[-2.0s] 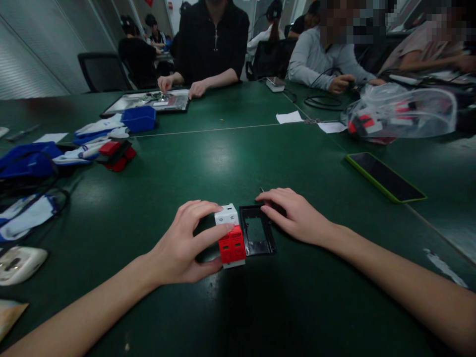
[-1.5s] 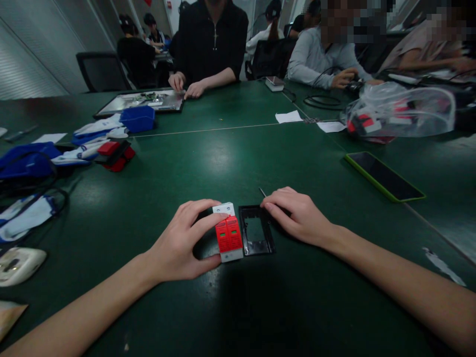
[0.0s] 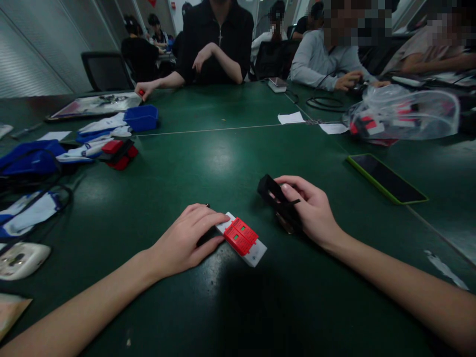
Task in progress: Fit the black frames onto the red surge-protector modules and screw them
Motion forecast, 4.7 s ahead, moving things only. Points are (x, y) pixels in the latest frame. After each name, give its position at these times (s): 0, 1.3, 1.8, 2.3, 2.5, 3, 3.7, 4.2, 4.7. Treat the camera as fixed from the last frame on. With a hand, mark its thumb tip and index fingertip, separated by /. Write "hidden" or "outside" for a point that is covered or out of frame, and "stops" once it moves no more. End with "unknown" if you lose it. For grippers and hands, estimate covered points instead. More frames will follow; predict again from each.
red and white surge-protector module: (241, 238) (232, 235) (234, 235) (238, 235) (238, 237) (237, 240) (236, 240) (238, 251) (237, 240)
black rectangular plastic frame: (280, 204) (251, 230) (247, 231) (233, 237) (232, 239) (232, 240) (233, 240) (237, 251) (236, 243)
left hand: (218, 236)/(230, 222) (219, 247)/(226, 212) (220, 251)/(225, 210) (222, 254)/(226, 209) (223, 267)/(227, 214) (219, 253)/(226, 220) (220, 251)/(233, 224) (215, 259)/(235, 234) (214, 251)/(238, 242)
right hand: (279, 188)/(273, 184) (262, 265)/(240, 257) (256, 259)/(237, 255) (251, 263)/(232, 255) (253, 261)/(233, 254) (251, 255)/(226, 252) (248, 261)/(225, 245) (250, 282)/(233, 232) (257, 251)/(233, 237)

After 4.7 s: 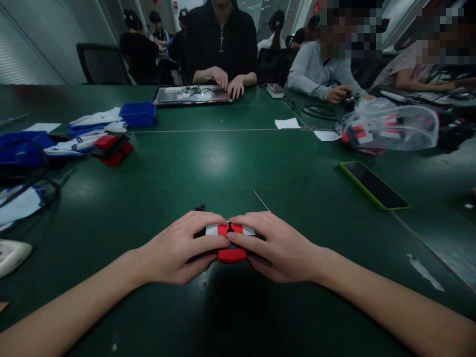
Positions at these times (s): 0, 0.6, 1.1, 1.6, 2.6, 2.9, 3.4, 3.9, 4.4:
red and white surge-protector module: (231, 241) (231, 248) (233, 216) (234, 210) (236, 212) (236, 212) (233, 211) stops
black rectangular plastic frame: (231, 244) (218, 257) (221, 219) (222, 214) (225, 213) (224, 214) (222, 215) stops
small black clamp bracket: (200, 208) (195, 210) (191, 211) (191, 217) (226, 240) (222, 240) (221, 244) (219, 244) (222, 246)
left hand: (208, 252)/(233, 242) (208, 233)/(220, 210) (203, 215)/(198, 205) (201, 217)/(199, 216) (229, 250)/(230, 237) (225, 250)/(225, 244) (222, 246)/(220, 241) (219, 248)/(215, 240) (220, 254)/(222, 246)
right hand: (251, 252)/(227, 238) (242, 300)/(224, 300) (240, 253)/(228, 243) (243, 246)/(230, 240) (240, 260)/(228, 251) (241, 260)/(228, 252) (235, 269)/(227, 246) (241, 258)/(227, 244) (250, 251)/(232, 245)

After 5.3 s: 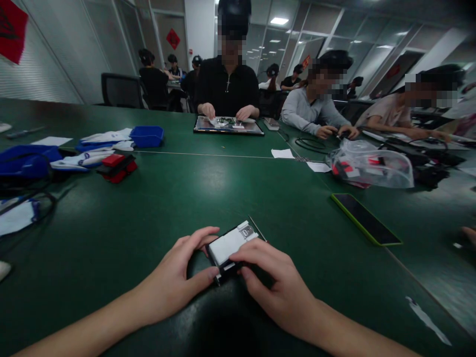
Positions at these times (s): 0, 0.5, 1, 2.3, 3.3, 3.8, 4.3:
red and white surge-protector module: (234, 245) (237, 245) (231, 250) (226, 276) (218, 252) (221, 257) (221, 258)
black rectangular plastic frame: (235, 254) (226, 250) (221, 250) (224, 259) (210, 240) (213, 242) (213, 243)
small black clamp bracket: (228, 273) (242, 247) (234, 258) hidden (226, 278) (223, 282) (223, 282)
left hand: (214, 265)/(215, 232) (215, 256)/(218, 231) (218, 259)/(218, 224) (221, 291)/(230, 252) (225, 287)/(220, 229) (224, 297)/(224, 232) (225, 296)/(225, 234)
right hand: (245, 267)/(231, 262) (253, 243)/(242, 243) (245, 251)/(233, 252) (244, 269)/(239, 277) (235, 279)/(222, 277) (231, 287)/(219, 289) (233, 287)/(222, 287)

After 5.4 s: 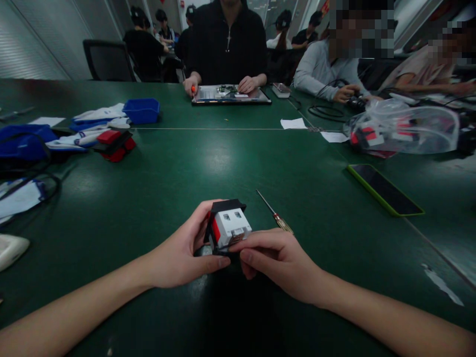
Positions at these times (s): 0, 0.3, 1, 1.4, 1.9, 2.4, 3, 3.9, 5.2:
red and white surge-protector module: (228, 230) (227, 229) (227, 226) (227, 225) (227, 226) (217, 223) stops
black rectangular plastic frame: (219, 216) (217, 215) (216, 215) (214, 215) (214, 216) (207, 215) (202, 213) stops
small black clamp bracket: (230, 253) (230, 251) (231, 243) (230, 242) (227, 242) (218, 229) (213, 224) (215, 226) (216, 227)
screwdriver with clear and red handle: (276, 215) (276, 215) (276, 215) (276, 215) (276, 215) (273, 212) (257, 225) (275, 262) (274, 268)
left hand: (230, 264)/(231, 205) (231, 261)/(230, 207) (231, 256)/(231, 205) (233, 248)/(231, 204) (235, 247)/(232, 208) (228, 229)/(221, 206) (224, 222)/(217, 206) (223, 225)/(216, 204) (224, 227)/(216, 203)
right hand: (239, 256)/(227, 258) (239, 257)/(233, 251) (242, 248)/(242, 242) (242, 247)/(239, 240) (240, 248)/(239, 241) (270, 218)/(268, 196) (268, 237)/(257, 230) (278, 272)/(273, 273) (276, 292)/(285, 297)

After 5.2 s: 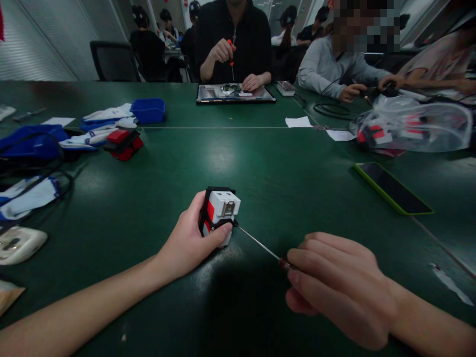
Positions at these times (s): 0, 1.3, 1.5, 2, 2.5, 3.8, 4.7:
screwdriver with clear and red handle: (282, 261) (290, 260) (285, 262) (282, 274) (283, 269) (277, 262) (261, 285)
right hand: (283, 284)/(291, 289) (297, 278)/(292, 289) (295, 299)/(294, 325) (282, 318)/(279, 331) (273, 309)/(276, 311) (280, 285)/(272, 290) (286, 319)/(270, 337)

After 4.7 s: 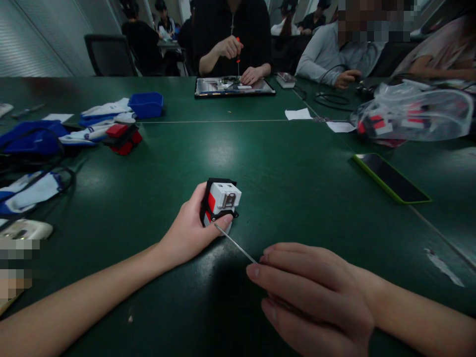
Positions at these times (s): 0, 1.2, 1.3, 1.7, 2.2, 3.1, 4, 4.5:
right hand: (281, 296)/(266, 312) (270, 280)/(259, 288) (271, 282)/(259, 289) (266, 282)/(259, 279) (268, 286)/(257, 281) (267, 276)/(258, 272) (270, 279)/(260, 280) (264, 283)/(259, 277)

